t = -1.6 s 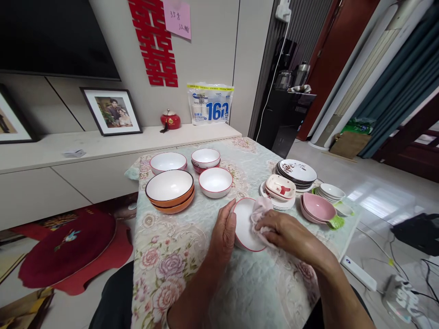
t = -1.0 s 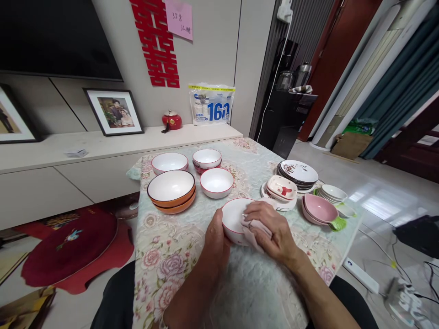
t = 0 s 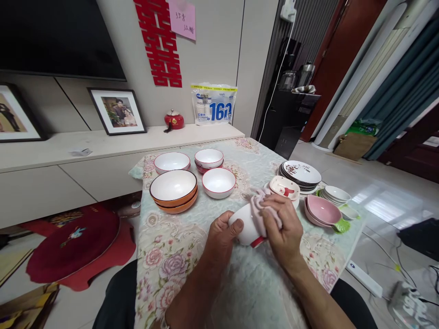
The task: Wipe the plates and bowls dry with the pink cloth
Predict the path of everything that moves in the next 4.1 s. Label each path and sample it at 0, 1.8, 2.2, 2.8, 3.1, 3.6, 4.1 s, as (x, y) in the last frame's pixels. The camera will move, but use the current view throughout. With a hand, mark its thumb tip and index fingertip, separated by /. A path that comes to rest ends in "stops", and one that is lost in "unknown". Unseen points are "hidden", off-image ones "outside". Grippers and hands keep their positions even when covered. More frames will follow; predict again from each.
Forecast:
white bowl with red rim and flower print: (248, 226) (254, 220) (265, 228) (245, 232) (259, 231) (246, 213) (246, 212)
pink cloth: (263, 210) (285, 214) (293, 212) (252, 237) (276, 221) (263, 213) (272, 217)
left hand: (242, 219)/(239, 225) (236, 217)/(243, 211) (249, 226)/(257, 221) (259, 240)/(250, 239) (255, 235)/(247, 235) (239, 217)/(240, 210) (237, 215)/(239, 201)
right hand: (265, 211)/(260, 205) (274, 201)/(267, 196) (278, 200)/(278, 202) (255, 224)/(247, 216) (270, 205)/(260, 203) (266, 209)/(263, 195) (273, 208)/(269, 213)

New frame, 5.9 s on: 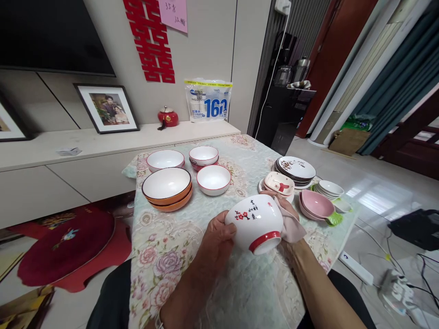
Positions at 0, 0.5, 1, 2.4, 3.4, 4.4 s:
white bowl with red rim and flower print: (254, 224) (258, 234) (247, 236) (246, 215) (236, 210) (256, 226)
pink cloth: (290, 224) (285, 228) (262, 241) (272, 214) (258, 214) hidden
left hand: (237, 227)/(241, 219) (252, 236)/(241, 236) (259, 242)/(250, 240) (237, 216)/(235, 214) (234, 213)/(234, 208) (246, 228)/(249, 225)
right hand: (276, 192)/(263, 196) (269, 196)/(260, 198) (252, 211)/(243, 207) (269, 195)/(266, 198) (256, 215)/(253, 213) unknown

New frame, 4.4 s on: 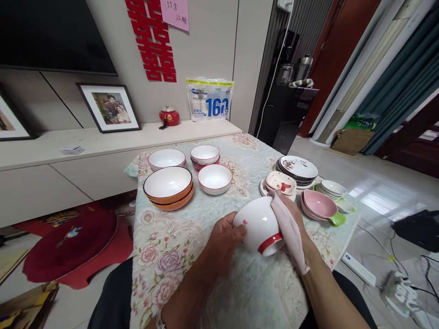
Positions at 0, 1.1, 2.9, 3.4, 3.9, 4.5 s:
white bowl with red rim and flower print: (258, 226) (246, 229) (258, 229) (245, 232) (249, 216) (239, 210)
pink cloth: hidden (264, 233) (290, 237) (263, 242) (279, 234) (263, 234)
left hand: (247, 227)/(250, 224) (251, 234)/(241, 234) (252, 236)/(248, 232) (259, 241)/(249, 240) (236, 218)/(241, 205) (226, 207)/(228, 192)

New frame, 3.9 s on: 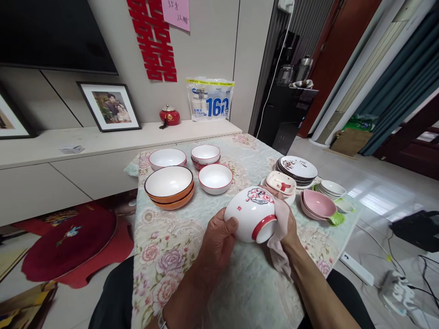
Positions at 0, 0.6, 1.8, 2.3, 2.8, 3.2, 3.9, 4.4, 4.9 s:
white bowl with red rim and flower print: (250, 215) (240, 209) (248, 216) (263, 232) (251, 217) (256, 203) (251, 218) stops
pink cloth: (280, 233) (264, 233) (267, 239) (286, 242) (284, 245) (273, 249) (277, 239) (263, 214) (251, 206)
left hand: (238, 217)/(243, 205) (228, 207)/(229, 191) (245, 222)/(249, 213) (252, 239)/(250, 234) (225, 205)/(235, 197) (233, 207)/(241, 199) (238, 213)/(244, 204) (236, 212)/(245, 203) (243, 216)/(247, 202)
right hand: (271, 198)/(259, 186) (256, 213)/(255, 184) (272, 202)/(259, 185) (280, 199)/(259, 195) (273, 201)/(257, 200) (261, 208)/(262, 213) (294, 197)/(282, 199) (305, 210)/(290, 185) (253, 229)/(242, 231)

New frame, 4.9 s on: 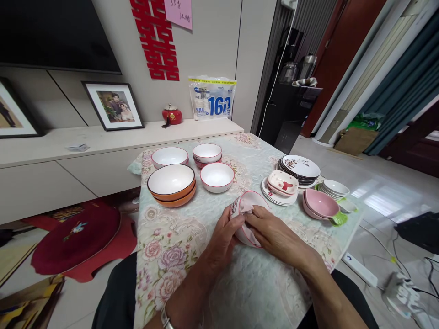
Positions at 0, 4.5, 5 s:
pink cloth: (252, 205) (290, 198) (251, 200)
left hand: (243, 214)/(248, 200) (252, 224)/(241, 199) (264, 241)/(252, 205)
right hand: (253, 227)/(243, 229) (284, 205)/(278, 205) (262, 200)/(255, 203)

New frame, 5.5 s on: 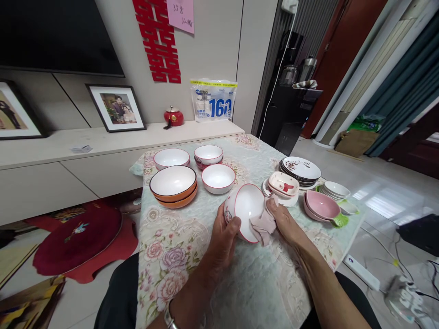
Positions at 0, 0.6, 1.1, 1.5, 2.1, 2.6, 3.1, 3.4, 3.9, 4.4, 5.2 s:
white bowl with red rim and flower print: (247, 213) (240, 204) (242, 202) (266, 154) (269, 151) (265, 150) (271, 152) stops
pink cloth: (264, 222) (265, 244) (268, 240) (268, 240) (268, 240) (268, 240) (268, 240) (268, 240) (268, 240) (254, 237) (240, 196)
white bowl with red rim: (218, 178) (218, 178) (218, 178) (218, 178) (218, 178) (218, 178) (218, 179) (232, 188) (237, 190) (234, 189) (244, 197)
left hand: (240, 213)/(234, 195) (217, 200)/(229, 191) (219, 200)/(238, 194) (245, 213)/(249, 211) (248, 214)/(250, 216) (248, 215)/(250, 216) (242, 212)/(243, 209) (225, 198)/(230, 200) (235, 195)/(225, 189) (229, 191)/(223, 187) (243, 199)/(237, 183)
right hand: (269, 197)/(261, 217) (278, 230)/(273, 227) (253, 220)/(254, 232) (272, 167)/(273, 172) (269, 157)/(270, 157) (263, 154)/(262, 151) (225, 191)/(224, 193) (239, 198)/(239, 205) (244, 208)/(239, 210) (268, 228)/(251, 226) (248, 199)/(238, 193)

